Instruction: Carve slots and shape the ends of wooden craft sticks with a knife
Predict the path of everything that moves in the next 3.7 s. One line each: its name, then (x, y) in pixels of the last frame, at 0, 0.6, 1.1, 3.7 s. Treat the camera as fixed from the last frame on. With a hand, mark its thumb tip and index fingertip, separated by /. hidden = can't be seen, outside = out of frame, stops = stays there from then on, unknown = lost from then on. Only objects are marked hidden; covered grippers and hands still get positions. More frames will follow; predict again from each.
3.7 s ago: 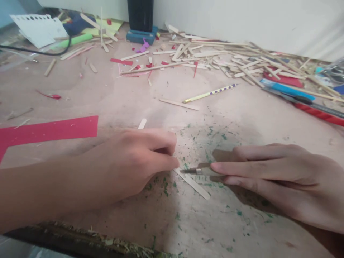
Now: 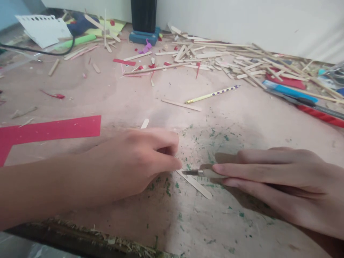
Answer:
carving knife with olive wooden handle: hidden (216, 173) (220, 178) (271, 122)
flat wooden craft stick: (192, 181) (191, 180) (194, 182) (190, 157)
left hand: (164, 158)/(168, 176) (162, 157)/(171, 174) (181, 171)/(179, 172) (177, 165)/(180, 167)

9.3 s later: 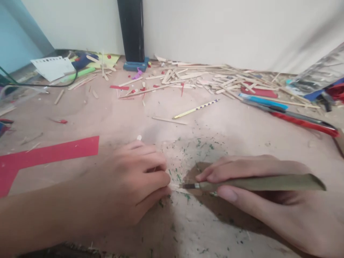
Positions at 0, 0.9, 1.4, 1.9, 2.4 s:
carving knife with olive wooden handle: (245, 188) (232, 197) (235, 197) (235, 193) (228, 194)
left hand: (170, 181)/(167, 189) (162, 174)/(166, 193) (162, 176)/(166, 195) stops

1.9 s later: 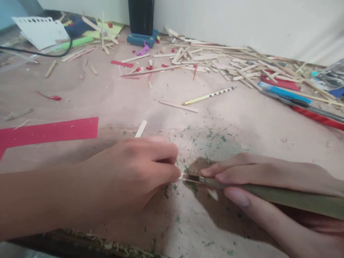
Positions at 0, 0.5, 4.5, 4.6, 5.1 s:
carving knife with olive wooden handle: (263, 193) (254, 193) (245, 186) (250, 192) (249, 194)
left hand: (170, 167)/(172, 184) (169, 169)/(172, 179) (192, 201)/(194, 148) stops
right hand: (219, 184)/(210, 185) (217, 188)/(208, 188) (207, 185)/(203, 186) (207, 188)/(201, 185) (202, 192)/(200, 165)

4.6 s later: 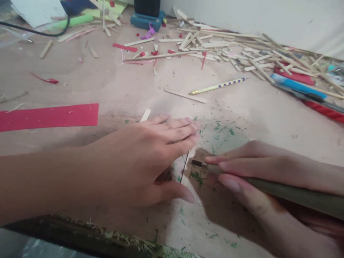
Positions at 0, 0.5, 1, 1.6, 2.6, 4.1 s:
carving knife with olive wooden handle: (266, 186) (269, 188) (269, 177) (265, 176) (278, 197) (273, 181)
right hand: (216, 182)/(210, 177) (212, 185)/(209, 157) (226, 167)/(220, 168) (203, 186)/(207, 162) (220, 179)/(214, 175) (222, 165)/(215, 169)

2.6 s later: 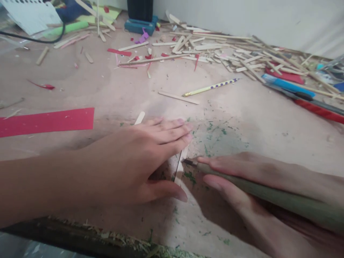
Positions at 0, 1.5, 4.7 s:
carving knife with olive wooden handle: (261, 191) (256, 177) (254, 169)
right hand: (210, 177)/(204, 173) (211, 164)/(204, 167) (209, 162)/(207, 165)

